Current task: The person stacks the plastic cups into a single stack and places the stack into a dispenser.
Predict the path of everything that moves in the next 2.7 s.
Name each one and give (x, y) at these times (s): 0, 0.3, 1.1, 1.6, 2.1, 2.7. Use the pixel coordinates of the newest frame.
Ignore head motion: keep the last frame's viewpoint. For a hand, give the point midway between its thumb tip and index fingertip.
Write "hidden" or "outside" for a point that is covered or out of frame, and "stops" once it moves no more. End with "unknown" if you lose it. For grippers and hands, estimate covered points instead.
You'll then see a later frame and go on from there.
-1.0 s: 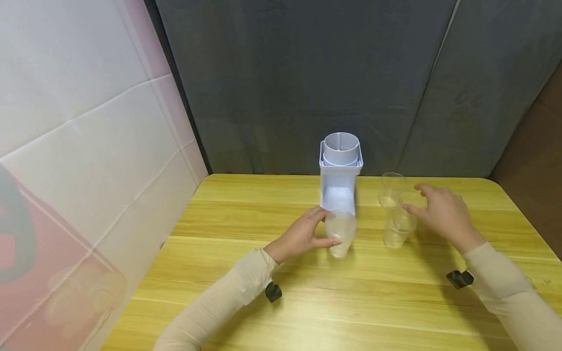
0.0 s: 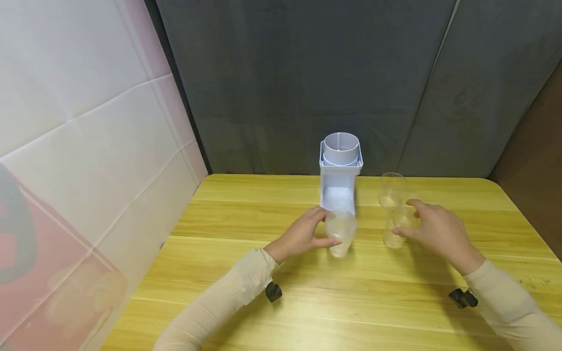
clear plastic cup: (400, 226) (399, 225) (378, 228) (374, 218) (376, 201) (362, 198)
right hand: (387, 216) (386, 216) (365, 217) (362, 210) (367, 192) (353, 188)

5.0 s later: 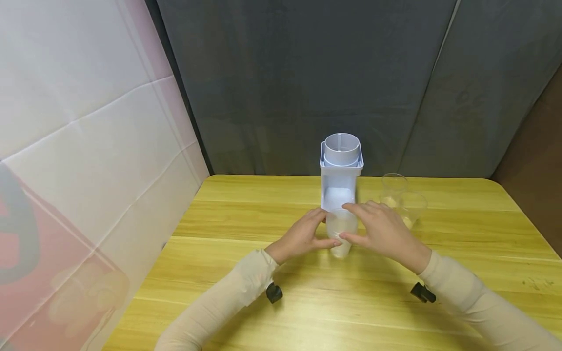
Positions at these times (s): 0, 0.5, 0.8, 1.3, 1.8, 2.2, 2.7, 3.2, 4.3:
clear plastic cup: (411, 210) (411, 210) (411, 210) (411, 210) (411, 210) (411, 210) (410, 210) (410, 210) (386, 218)
right hand: (329, 221) (329, 221) (331, 221) (350, 209) (362, 206) (383, 200) (397, 200) (397, 200) (370, 207)

